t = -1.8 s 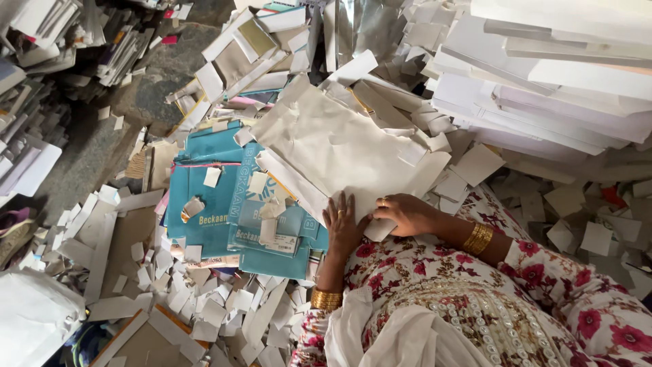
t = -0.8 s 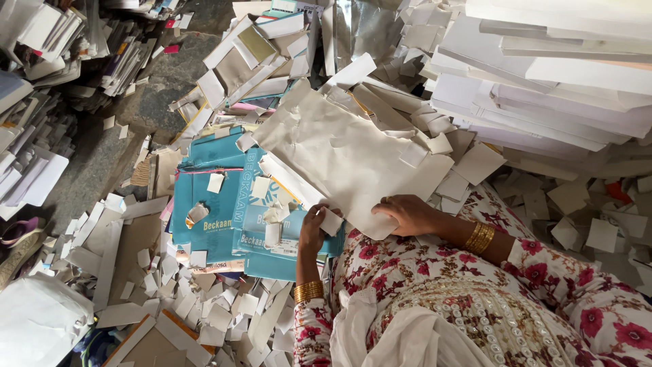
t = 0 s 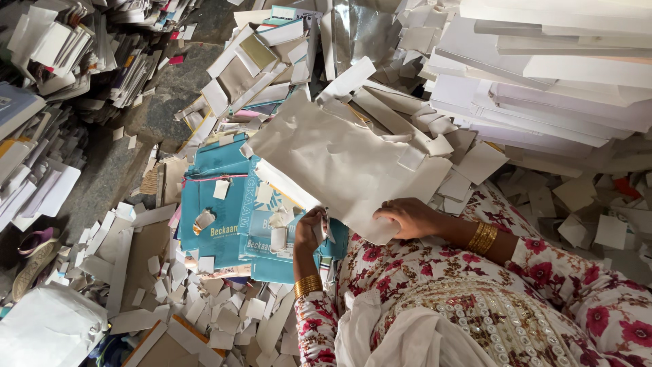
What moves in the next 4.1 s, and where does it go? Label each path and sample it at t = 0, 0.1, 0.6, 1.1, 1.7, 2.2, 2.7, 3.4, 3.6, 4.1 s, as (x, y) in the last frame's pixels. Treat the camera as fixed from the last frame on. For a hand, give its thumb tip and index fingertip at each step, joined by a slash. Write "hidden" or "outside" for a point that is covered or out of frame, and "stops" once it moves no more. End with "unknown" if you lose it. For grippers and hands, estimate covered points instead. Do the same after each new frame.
left hand: (321, 210)/(326, 209) (323, 212)/(329, 211) (345, 240)/(328, 209) (358, 229)/(352, 214) (334, 208)/(335, 209) (324, 204)/(331, 204) (337, 208)/(336, 206) (340, 208)/(339, 206) (340, 205)/(340, 203) (344, 211)/(335, 207)

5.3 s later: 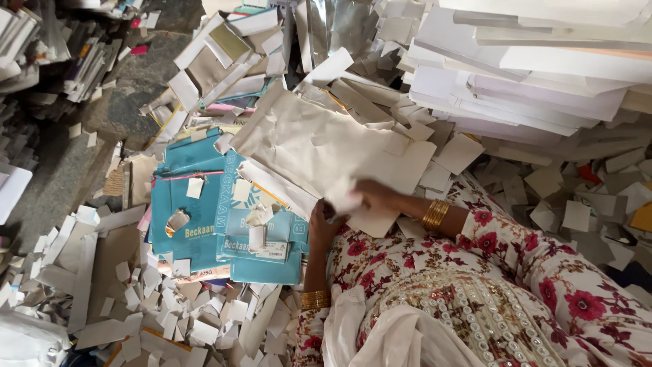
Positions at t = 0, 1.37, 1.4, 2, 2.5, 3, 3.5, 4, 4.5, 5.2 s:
flattened white and yellow Maravillosa box wrappers: (328, 160) (323, 166) (323, 166) (329, 172) (325, 178) (297, 190) (301, 191) (294, 194) (289, 195) (307, 177)
left hand: (347, 215)/(331, 200) (381, 243)/(369, 225) (387, 243)/(372, 225) (401, 247)/(376, 212) (364, 244)/(374, 222) (291, 250)/(314, 236) (292, 252)/(307, 238) (275, 262)/(290, 243) (286, 256)/(300, 234) (282, 248)/(289, 234)
right hand: (355, 207)/(349, 190) (389, 200)/(393, 171) (388, 202)/(393, 173) (398, 167)/(400, 163) (390, 183)/(379, 179) (375, 215)/(350, 202) (371, 208)/(353, 204) (355, 195)/(355, 195) (347, 165)/(347, 150) (375, 159)/(356, 149)

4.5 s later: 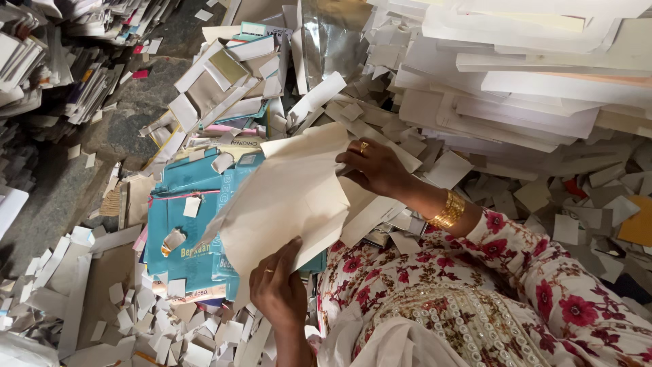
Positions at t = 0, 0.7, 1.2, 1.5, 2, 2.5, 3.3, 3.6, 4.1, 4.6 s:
flattened white and yellow Maravillosa box wrappers: (285, 204) (303, 187) (314, 187) (318, 185) (324, 184) (322, 180) (312, 174) (332, 98) (359, 113) (351, 166)
left hand: (282, 264)/(296, 242) (278, 257)/(286, 242) (289, 256)/(295, 241) (297, 255)/(303, 241) (307, 255)/(314, 241) (309, 253)/(315, 239) (282, 244)/(258, 244) (265, 242)/(231, 240) (285, 231)/(229, 218) (282, 240)/(278, 231)
right hand: (342, 176)/(342, 161) (369, 170)/(350, 160) (357, 178)/(374, 180) (367, 217)/(356, 201) (376, 230)/(362, 214) (368, 185)/(376, 174) (372, 179)/(365, 179) (446, 96)/(437, 85) (537, 87)/(516, 79) (437, 99)/(419, 99)

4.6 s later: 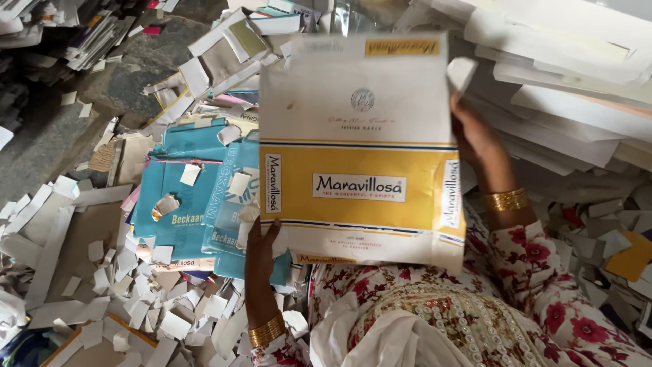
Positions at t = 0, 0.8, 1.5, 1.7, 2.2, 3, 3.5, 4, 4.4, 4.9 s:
flattened white and yellow Maravillosa box wrappers: (360, 158) (342, 144) (335, 158) (335, 168) (336, 169) (331, 170) (336, 168) (338, 176) (339, 177) (330, 166)
left hand: (278, 222)/(274, 213) (230, 226)/(260, 209) (272, 221)/(243, 216) (276, 221)/(241, 219) (273, 218)/(255, 215) (265, 210)/(243, 190) (269, 215)/(250, 196) (272, 217)/(249, 201) (271, 216)/(248, 205) (371, 254)/(352, 215)
right hand: (457, 104)/(438, 102) (446, 176)/(425, 168) (421, 172)/(415, 145) (405, 174)/(413, 147) (411, 170)/(417, 143) (423, 136)/(412, 142) (407, 132)/(396, 139) (403, 139)/(420, 118) (399, 142)/(408, 129) (406, 126)/(421, 109)

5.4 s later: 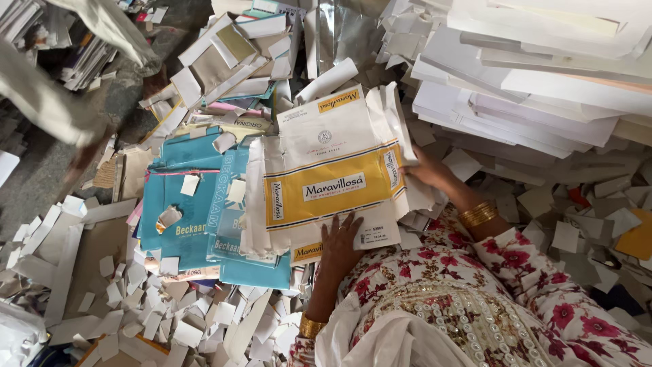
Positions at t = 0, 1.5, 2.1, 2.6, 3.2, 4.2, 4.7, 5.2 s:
left hand: (364, 250)/(360, 217) (344, 224)/(341, 223) (346, 218)/(320, 203) (358, 233)/(327, 189) (360, 232)/(340, 199) (347, 209)/(344, 201) (356, 232)/(347, 230) (353, 224)/(348, 224)
right hand: (398, 171)/(408, 146) (387, 193)/(381, 170) (387, 194)/(378, 177) (388, 195)/(378, 179) (389, 197)/(379, 180) (388, 193)/(378, 175) (388, 194)/(382, 180) (384, 190)/(379, 181)

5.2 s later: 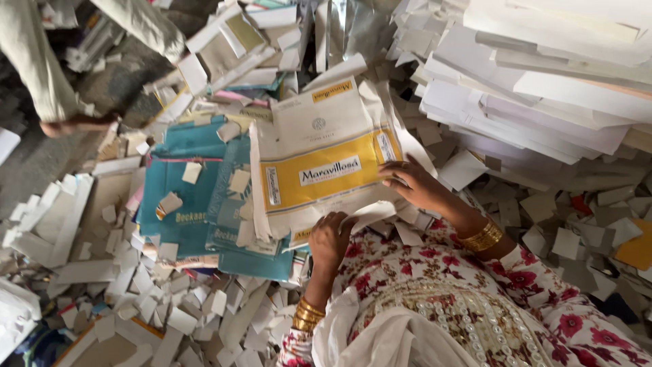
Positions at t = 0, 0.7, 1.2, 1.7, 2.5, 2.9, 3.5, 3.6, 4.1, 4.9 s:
flattened white and yellow Maravillosa box wrappers: (327, 160) (331, 151) (329, 151) (328, 147) (326, 146) (325, 150) (324, 148) (328, 145) (334, 143) (331, 147)
left hand: (354, 219)/(348, 219) (365, 242)/(358, 233) (370, 233)/(370, 227) (360, 228)/(360, 226) (342, 226)/(330, 215) (336, 222)/(327, 212) (333, 214)/(332, 219) (339, 221)/(333, 222) (359, 231)/(337, 207) (288, 214)/(265, 212)
right hand: (385, 185)/(380, 176) (395, 233)/(390, 219) (385, 226)/(371, 214) (387, 218)/(383, 210) (380, 210)/(377, 203) (373, 211)/(369, 200) (382, 201)/(373, 197) (387, 200)/(378, 197) (381, 248)/(363, 234) (382, 242)/(371, 236)

